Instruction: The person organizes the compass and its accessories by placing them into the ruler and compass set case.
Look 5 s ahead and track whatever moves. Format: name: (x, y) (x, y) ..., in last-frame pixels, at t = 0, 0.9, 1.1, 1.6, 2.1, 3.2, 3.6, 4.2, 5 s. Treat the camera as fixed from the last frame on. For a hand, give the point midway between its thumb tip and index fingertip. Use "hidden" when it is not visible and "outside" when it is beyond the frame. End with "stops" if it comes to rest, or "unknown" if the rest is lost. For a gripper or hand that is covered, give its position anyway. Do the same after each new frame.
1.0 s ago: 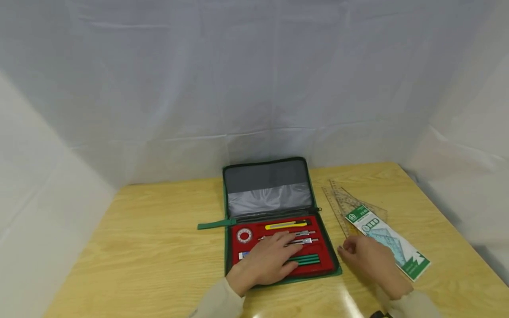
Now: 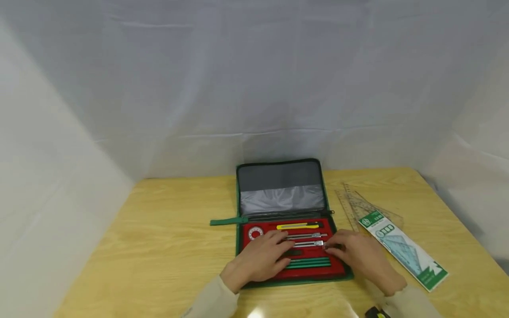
left hand: (285, 249) (299, 256) (305, 257) (313, 258) (317, 257) (309, 247) (281, 221) (231, 189) (233, 179)
right hand: (317, 247) (316, 249) (317, 249) (321, 250) (322, 250) (318, 248) (312, 240) (310, 238) (324, 239)

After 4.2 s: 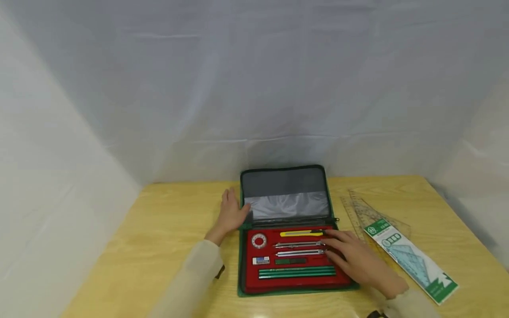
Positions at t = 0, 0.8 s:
left hand: (235, 194) (237, 185)
right hand: (314, 245) (328, 247)

